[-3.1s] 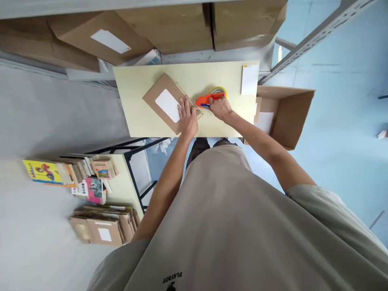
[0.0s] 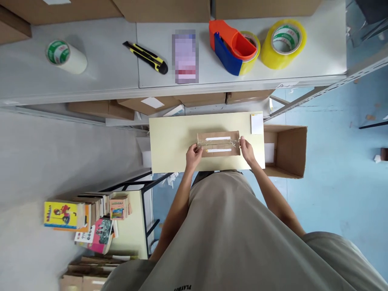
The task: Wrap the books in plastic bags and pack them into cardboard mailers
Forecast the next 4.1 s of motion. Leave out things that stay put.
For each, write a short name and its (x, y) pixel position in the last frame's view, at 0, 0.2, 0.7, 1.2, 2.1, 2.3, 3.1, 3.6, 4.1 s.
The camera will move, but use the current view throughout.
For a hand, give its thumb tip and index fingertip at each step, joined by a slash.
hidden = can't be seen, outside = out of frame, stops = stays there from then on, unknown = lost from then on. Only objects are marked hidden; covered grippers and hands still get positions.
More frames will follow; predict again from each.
small taped cardboard mailer: (218, 144) (218, 143) (218, 145) (218, 146) (218, 145) (218, 145) (218, 146) (221, 134) (221, 136)
left hand: (202, 145)/(201, 144) (207, 141)/(204, 144) (207, 143)/(205, 144) (208, 142)/(205, 144) (208, 142)/(205, 143) (205, 142)/(204, 143) (206, 145)/(203, 148) (206, 149)/(203, 144) (195, 143)/(194, 133)

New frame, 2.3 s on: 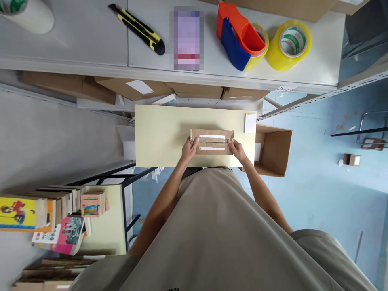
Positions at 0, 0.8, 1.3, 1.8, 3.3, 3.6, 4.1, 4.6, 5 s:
small taped cardboard mailer: (212, 141) (213, 143) (215, 131) stops
white shipping label: (250, 123) (250, 123) (250, 123) (250, 123) (253, 140) (265, 163) (255, 148) (251, 150) (239, 147)
left hand: (198, 137)/(197, 138) (199, 140)/(196, 143) (198, 145)/(195, 139) (187, 138)/(186, 126) (242, 140)/(244, 131) (257, 139)/(252, 142) (241, 150)/(240, 149) (234, 153)/(232, 152) (233, 153)/(232, 153)
right hand: (228, 140)/(228, 146) (226, 142)/(234, 149) (229, 146)/(228, 140) (247, 130)/(246, 121) (256, 153)/(251, 154) (264, 161)/(265, 160) (264, 140)/(265, 139) (258, 140)/(259, 138) (240, 139)/(242, 139)

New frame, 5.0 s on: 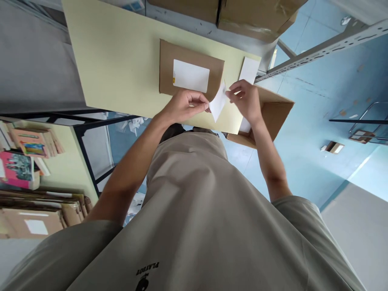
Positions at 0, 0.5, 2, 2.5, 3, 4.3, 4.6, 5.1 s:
white shipping label: (218, 101) (171, 101) (110, 82) (147, 88) (173, 89) (193, 80) stops
left hand: (208, 107)/(207, 107) (171, 99)/(173, 101) unknown
right hand: (222, 89)/(226, 92) (159, 95)/(173, 97) (99, 85)/(124, 98) (130, 76)/(150, 92) (190, 89)/(196, 96) (206, 79)/(208, 85) stops

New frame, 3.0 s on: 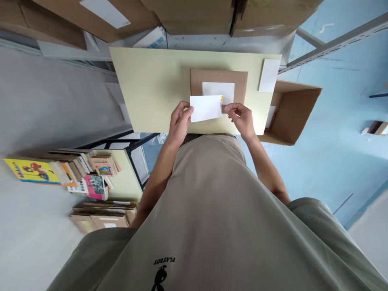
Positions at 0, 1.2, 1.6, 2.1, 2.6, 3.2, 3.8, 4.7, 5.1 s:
white shipping label: (206, 107) (219, 93) stops
right hand: (223, 106)/(226, 109) (234, 93)/(233, 95) (232, 92)/(232, 95) (233, 91)/(233, 95) (232, 91)/(233, 97) (232, 92)/(231, 95) (226, 92)/(231, 95) (216, 103)/(219, 86) (218, 112)/(214, 96)

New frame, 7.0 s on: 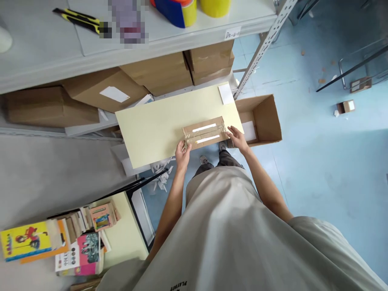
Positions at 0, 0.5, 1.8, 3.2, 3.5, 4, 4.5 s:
small taped cardboard mailer: (204, 133) (246, 115) (252, 108) hidden hidden hidden hidden
left hand: (190, 143)/(184, 138) (233, 119)/(226, 113) (248, 111)/(250, 106) (137, 200)/(137, 188) (101, 255)/(110, 236) (44, 280)/(65, 260) (55, 253)/(61, 252)
right hand: (225, 132)/(227, 125) (265, 122)/(259, 123) (255, 124)/(251, 127) (137, 179)/(134, 178) (97, 229)/(106, 221) (16, 251)/(44, 236) (17, 247)/(36, 228)

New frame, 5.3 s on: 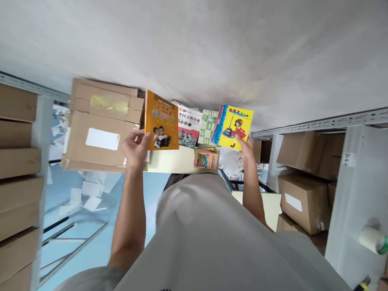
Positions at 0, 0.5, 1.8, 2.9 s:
bunch of books with yellow cover: (235, 127) (220, 129) (156, 144) (156, 144)
orange book: (162, 121) (165, 130) (135, 150) (132, 150)
left hand: (152, 130)/(145, 134) (151, 141)/(148, 143) (120, 161)/(122, 142) (124, 160)/(122, 141)
right hand: (235, 135)/(237, 132) (222, 134)/(228, 128) (143, 157)/(153, 152) (140, 157)/(147, 151)

